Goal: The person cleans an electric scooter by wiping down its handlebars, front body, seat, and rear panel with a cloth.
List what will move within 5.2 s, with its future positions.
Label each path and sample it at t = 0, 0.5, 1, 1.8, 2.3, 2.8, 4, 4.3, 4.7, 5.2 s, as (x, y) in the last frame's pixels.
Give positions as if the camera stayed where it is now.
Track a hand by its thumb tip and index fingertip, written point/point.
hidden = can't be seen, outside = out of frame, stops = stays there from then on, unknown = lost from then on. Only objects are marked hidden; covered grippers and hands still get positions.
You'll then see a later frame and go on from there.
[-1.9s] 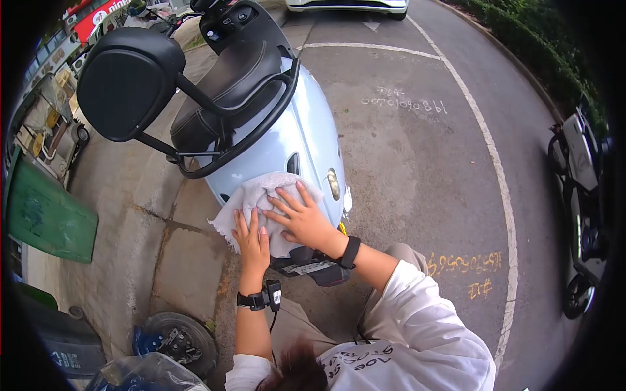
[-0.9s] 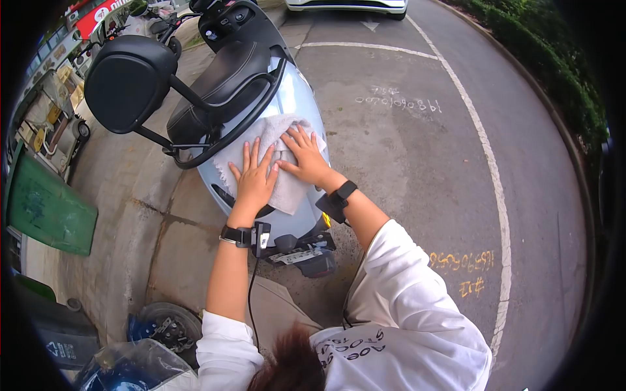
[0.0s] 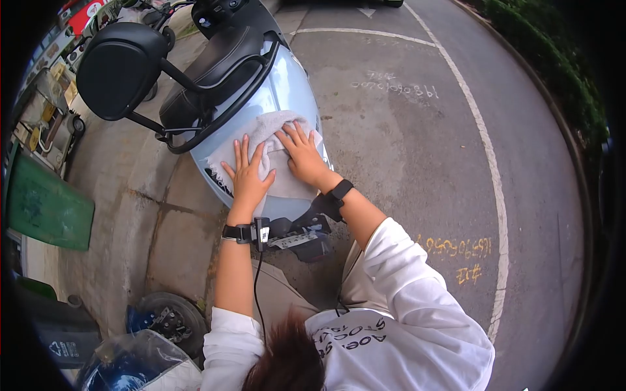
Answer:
light grey cleaning cloth: (270, 156) (265, 185) (259, 201) (239, 153) (265, 163) (239, 145) (267, 117) (271, 122) (292, 167) (301, 178)
left hand: (272, 173)/(265, 146) (263, 206)/(260, 183) (262, 216)/(241, 196) (231, 154)/(218, 133) (262, 177)/(261, 154) (227, 153)/(211, 141) (271, 134)/(253, 106) (269, 147)/(259, 118) (287, 183)/(296, 162) (298, 204)/(311, 184)
right hand: (294, 160)/(279, 134) (288, 183)/(270, 169) (271, 214)/(245, 197) (252, 148)/(237, 124) (281, 174)/(277, 144) (240, 156)/(226, 131) (267, 119)/(275, 85) (276, 127)/(286, 95) (304, 191)/(319, 162) (314, 208)/(312, 189)

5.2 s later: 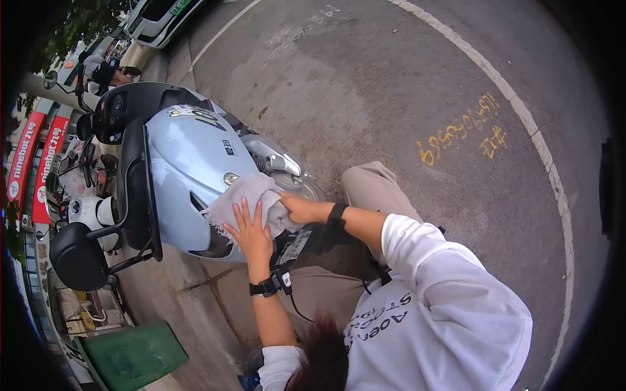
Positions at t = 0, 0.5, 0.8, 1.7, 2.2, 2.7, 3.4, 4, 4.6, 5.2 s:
light grey cleaning cloth: (251, 201) (249, 195) (257, 200) (254, 197) (202, 210) (212, 224) (225, 252) (249, 260) (248, 263) (185, 206)
left hand: (265, 224)/(259, 201) (268, 214)/(264, 191) (270, 221)/(265, 198) (255, 206)/(246, 185) (217, 236)/(199, 221) (229, 243)/(209, 228) (241, 270)/(227, 264) (259, 264)/(254, 255) (258, 280)/(250, 267) (201, 232)/(183, 223)
right hand: (285, 213)/(272, 198) (282, 206)/(270, 194) (292, 209)/(279, 196) (291, 201)/(282, 201) (237, 204)/(206, 204) (238, 209)/(211, 209) (235, 257)/(220, 256) (253, 270)/(243, 270) (255, 265)/(242, 266) (214, 196)/(185, 192)

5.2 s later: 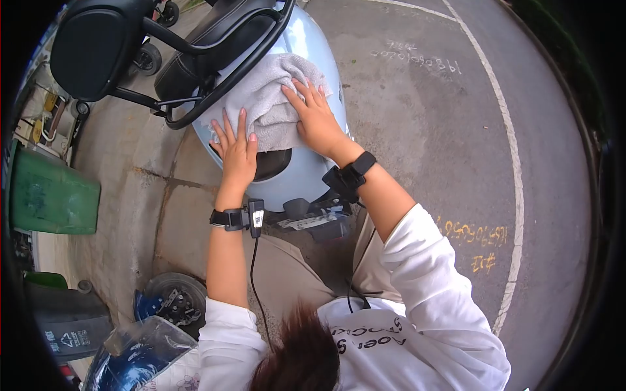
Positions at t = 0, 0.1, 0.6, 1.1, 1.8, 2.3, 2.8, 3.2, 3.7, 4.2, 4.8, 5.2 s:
light grey cleaning cloth: (268, 101) (274, 123) (269, 117) (275, 122) (263, 126) (282, 103) (288, 129) (289, 140) (282, 166) (262, 359) (79, 24) (112, 45)
left hand: (256, 139)/(245, 114) (270, 164)/(257, 139) (263, 150)/(243, 124) (265, 149)/(246, 124) (258, 153)/(243, 131) (268, 117)/(257, 90) (270, 157)/(263, 121) (279, 185)/(276, 149) (265, 190)/(266, 175) (197, 366)/(212, 326) (59, 74)/(74, 25) (83, 79)/(120, 52)
right hand: (306, 120)/(287, 90) (316, 140)/(296, 111) (312, 134)/(292, 106) (319, 142)/(297, 115) (298, 159)/(272, 132) (313, 113)/(297, 82) (328, 145)/(312, 119) (318, 169)/(306, 140) (313, 201)/(302, 174) (322, 387)/(290, 334) (85, 19)/(87, 3) (125, 23)/(137, 11)

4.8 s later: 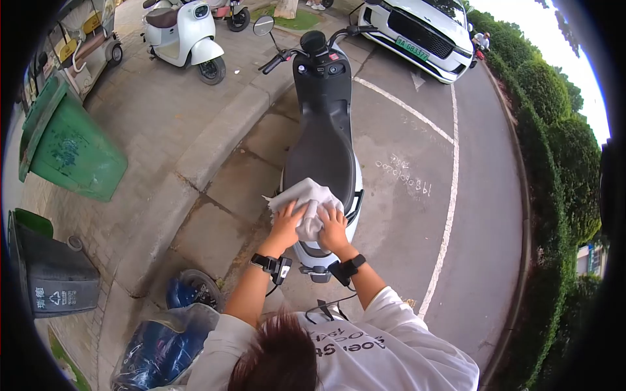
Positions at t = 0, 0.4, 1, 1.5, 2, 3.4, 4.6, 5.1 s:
light grey cleaning cloth: (307, 205) (313, 221) (320, 225) (326, 228) (318, 227) (321, 209) (335, 142) (356, 187)
left hand: (293, 227)/(305, 203) (290, 222)/(307, 214) (325, 219)/(324, 211) (319, 231)/(329, 227) (314, 222)/(324, 227) (312, 195)/(320, 203) (324, 135)/(335, 136) (349, 184)/(365, 186)
right hand: (325, 228)/(322, 208) (330, 229)/(326, 209) (327, 222)/(332, 216) (328, 224)/(332, 217) (315, 223)/(317, 216) (309, 208)/(329, 208) (332, 144)/(344, 142) (353, 188)/(362, 187)

